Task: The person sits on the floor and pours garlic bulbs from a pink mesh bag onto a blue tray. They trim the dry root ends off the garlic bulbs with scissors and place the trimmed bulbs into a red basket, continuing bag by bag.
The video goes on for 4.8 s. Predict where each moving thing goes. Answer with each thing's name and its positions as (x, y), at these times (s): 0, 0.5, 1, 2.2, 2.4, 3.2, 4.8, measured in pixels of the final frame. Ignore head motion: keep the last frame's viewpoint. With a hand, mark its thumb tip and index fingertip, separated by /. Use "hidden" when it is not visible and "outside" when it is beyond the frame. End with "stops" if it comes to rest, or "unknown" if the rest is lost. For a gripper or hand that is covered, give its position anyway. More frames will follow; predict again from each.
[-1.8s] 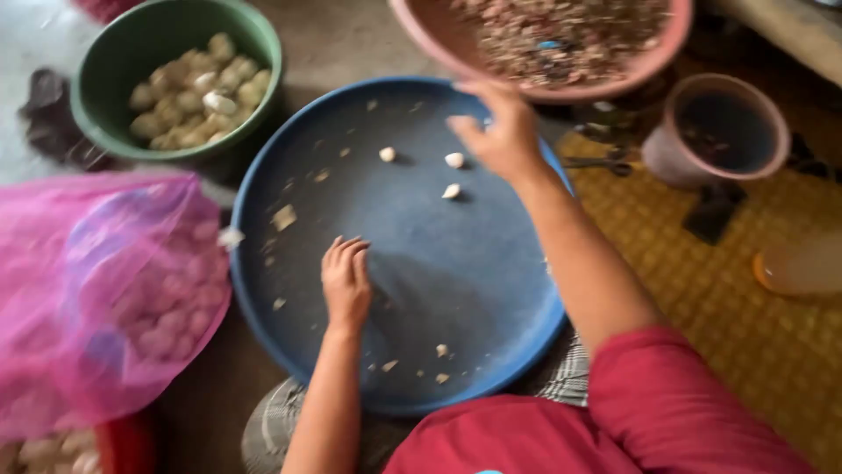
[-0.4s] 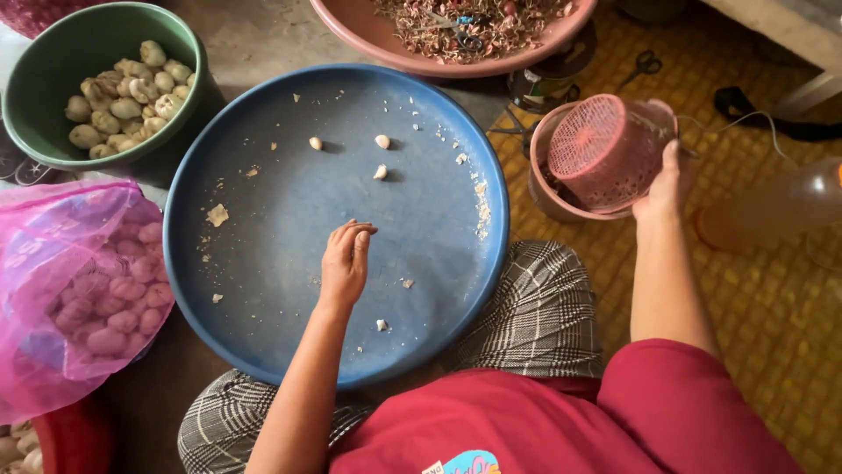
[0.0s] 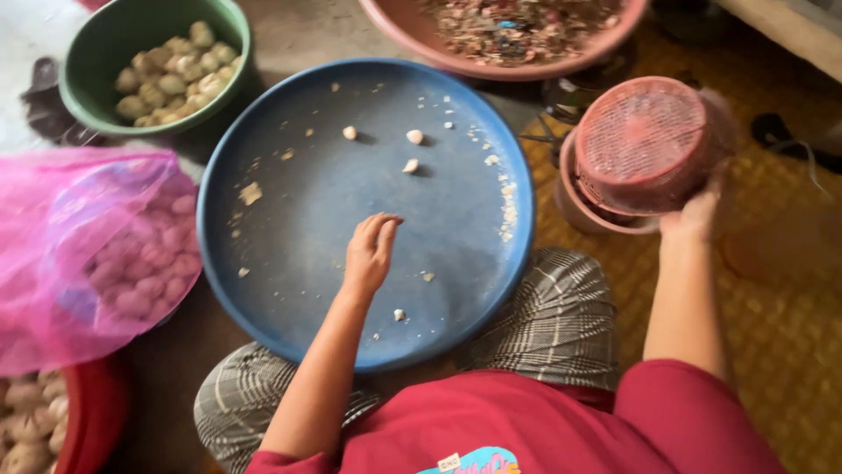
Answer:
large blue round tray: (366, 215) (366, 215) (366, 215) (366, 215) (366, 215) (366, 215) outside
nested blue and pink strainer baskets: (650, 145) (358, 229) (273, 215) (291, 216) (303, 217) (658, 142) (624, 173)
few loose garlic cloves: (392, 145) (392, 145) (355, 140) (336, 237) (345, 226) (627, 180) hidden
left hand: (389, 227)/(394, 222) (341, 235)/(339, 213) (267, 246)/(252, 228) (280, 236)/(256, 227) (292, 232)/(269, 219) (268, 237)/(254, 229) (257, 243)/(254, 240)
right hand: (733, 151)/(709, 130) (392, 281)/(391, 255) (369, 178)/(358, 135) (391, 176)/(387, 171) (381, 179)/(386, 160) (679, 179)/(715, 156) (684, 39)/(696, 17)

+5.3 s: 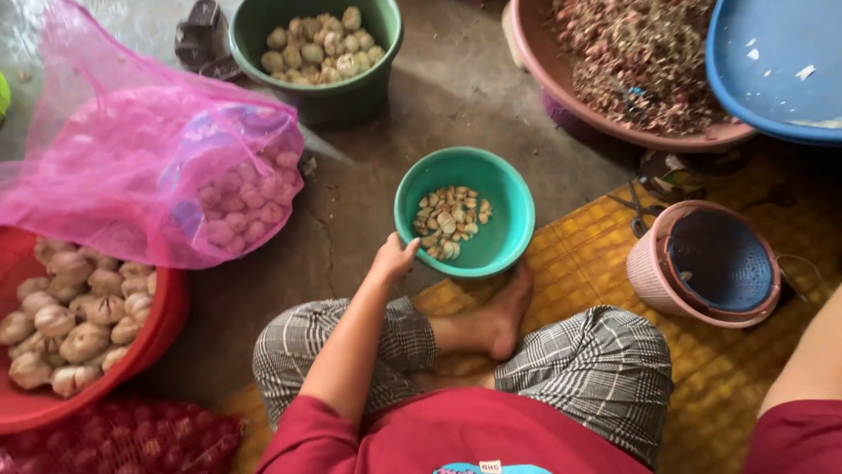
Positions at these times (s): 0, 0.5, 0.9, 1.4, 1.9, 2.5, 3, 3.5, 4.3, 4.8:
large blue round tray: (717, 50) (669, 78) (632, 100) (508, 189) (470, 167) stops
nested blue and pink strainer baskets: (718, 263) (718, 263) (718, 263) (718, 263) (707, 260) (715, 264) (675, 160) (671, 156) (689, 257) (689, 257)
teal bowl of garlic cloves: (464, 212) (457, 205) (333, 89) (425, 131) (476, 198) (486, 195) (498, 195) (495, 193) (548, 204) (757, 245)
few loose garlic cloves: hidden hidden hidden hidden (685, 284) (695, 294) (658, 178) hidden hidden hidden
left hand: (421, 235)/(402, 232) (411, 229)/(400, 225) (278, 165)/(266, 153) (358, 185)/(344, 163) (401, 231)/(396, 215) (414, 233)/(400, 206) (436, 225)/(415, 196) (433, 229)/(410, 203) (465, 235)/(446, 196) (404, 211)/(390, 196)

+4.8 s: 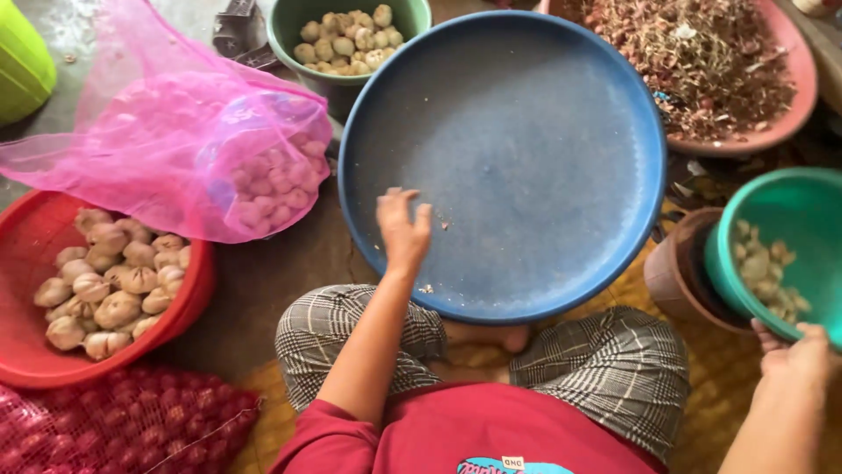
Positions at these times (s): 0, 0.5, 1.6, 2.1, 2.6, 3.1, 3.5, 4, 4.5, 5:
large blue round tray: (501, 167) (511, 166) (586, 286) (558, 251) (487, 214) (454, 219) stops
teal bowl of garlic cloves: (787, 257) (733, 256) stops
pink mesh garlic bag: (191, 145) (191, 145) (191, 145) (191, 145) (191, 145) (192, 120) (236, 130) (276, 128) (417, 191) (365, 191)
red basket of garlic bulbs: (99, 287) (99, 287) (99, 287) (99, 287) (99, 287) (99, 287) (99, 287) (80, 281) (74, 276) (74, 276)
left hand: (428, 206)/(414, 191) (377, 209)/(341, 205) (398, 214)/(322, 175) (380, 218)/(323, 174) (314, 210)/(261, 210) (267, 166)/(278, 163) (336, 207)/(329, 196) (179, 200)/(179, 199) (253, 203)/(275, 227) (256, 209)/(276, 213)
right hand: (800, 301)/(805, 289) (615, 264)/(614, 268) (784, 352)/(733, 294) (726, 305)/(700, 264) (553, 287)/(547, 289) (450, 261)/(450, 212) (329, 122)/(326, 129) (408, 115)/(397, 128) (562, 212)/(553, 214) (470, 245)/(491, 234)

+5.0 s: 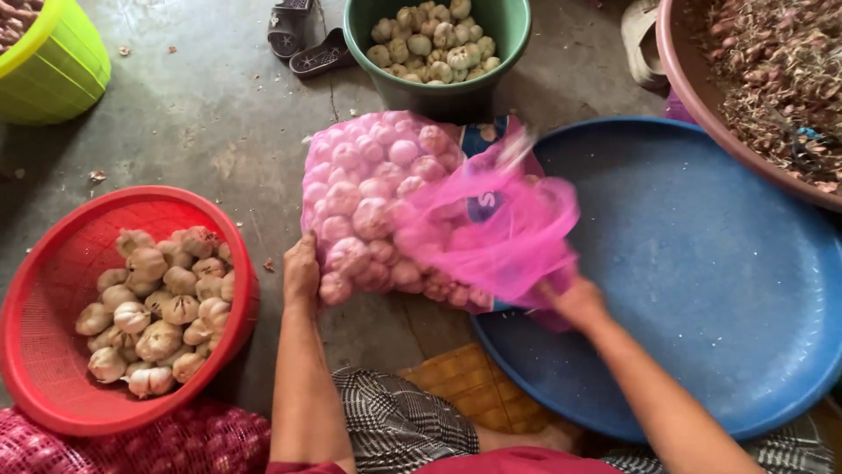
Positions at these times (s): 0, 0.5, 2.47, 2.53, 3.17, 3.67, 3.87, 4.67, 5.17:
pink mesh garlic bag: (428, 217) (393, 220) (602, 332) (615, 350) (577, 392) (540, 305) (543, 286) (566, 249) (547, 268)
left hand: (310, 227)/(329, 230) (361, 240)/(364, 280) (383, 167)/(377, 165) (405, 117)/(401, 127) (566, 302)/(547, 209) (571, 272)/(570, 213) (402, 277)/(369, 248) (484, 252)/(454, 173) (555, 235)/(560, 211)
right hand: (535, 278)/(557, 264) (396, 331)/(393, 300) outside outside (568, 315)/(593, 238) (512, 246)/(563, 191) (547, 222)/(611, 171) (655, 148)/(744, 74) (618, 222)/(641, 163)

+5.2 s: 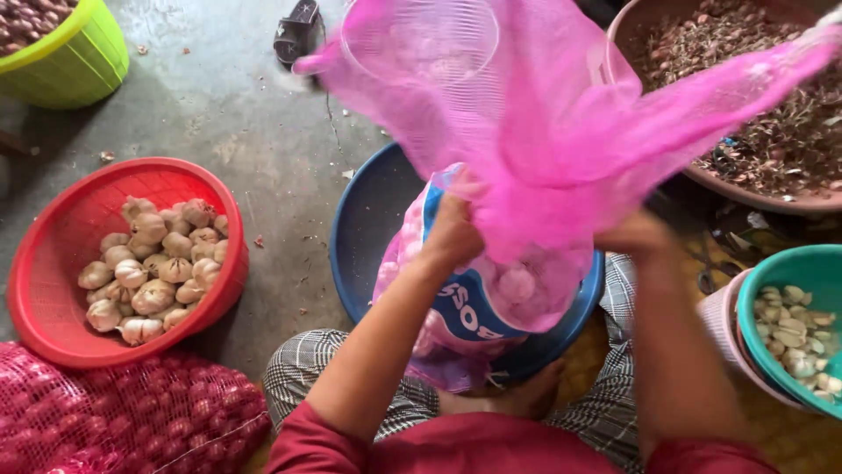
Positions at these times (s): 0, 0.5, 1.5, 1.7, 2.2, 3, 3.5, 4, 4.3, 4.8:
pink mesh garlic bag: (493, 230) (499, 235) (498, 220) (487, 210) (456, 228) (474, 207) (498, 215) (484, 213) (493, 216) (504, 217)
left hand: (508, 214)/(513, 193) (400, 291)/(437, 290) (367, 223)/(408, 211) (379, 212)/(408, 195) (492, 242)/(474, 188) (479, 171)/(468, 137) (401, 204)/(395, 186) (401, 206)/(436, 205) (417, 211)/(416, 196) (432, 221)/(421, 184)
right hand: (558, 201)/(581, 156) (532, 181)/(564, 155) (589, 175)/(610, 157) (623, 149)/(646, 128) (466, 185)/(470, 154) (514, 203)/(531, 174) (508, 187)/(528, 155) (509, 172)/(529, 137) (504, 182)/(528, 136) (511, 176)/(525, 147)

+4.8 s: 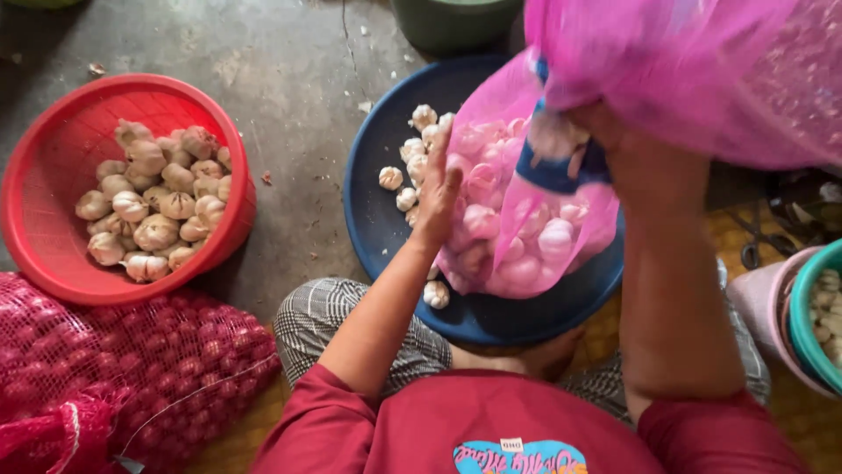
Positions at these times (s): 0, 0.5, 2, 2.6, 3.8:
pink mesh garlic bag: (546, 171) (514, 183) (463, 157) (502, 150) (543, 154)
left hand: (459, 168)/(448, 123) (456, 180)/(466, 169) (523, 187)/(523, 165) (519, 111)/(525, 90) (418, 191)/(435, 173)
right hand: (567, 124)/(590, 86) (632, 186)/(644, 136) (477, 167)/(497, 123) (534, 179)/(550, 130) (662, 30)/outside

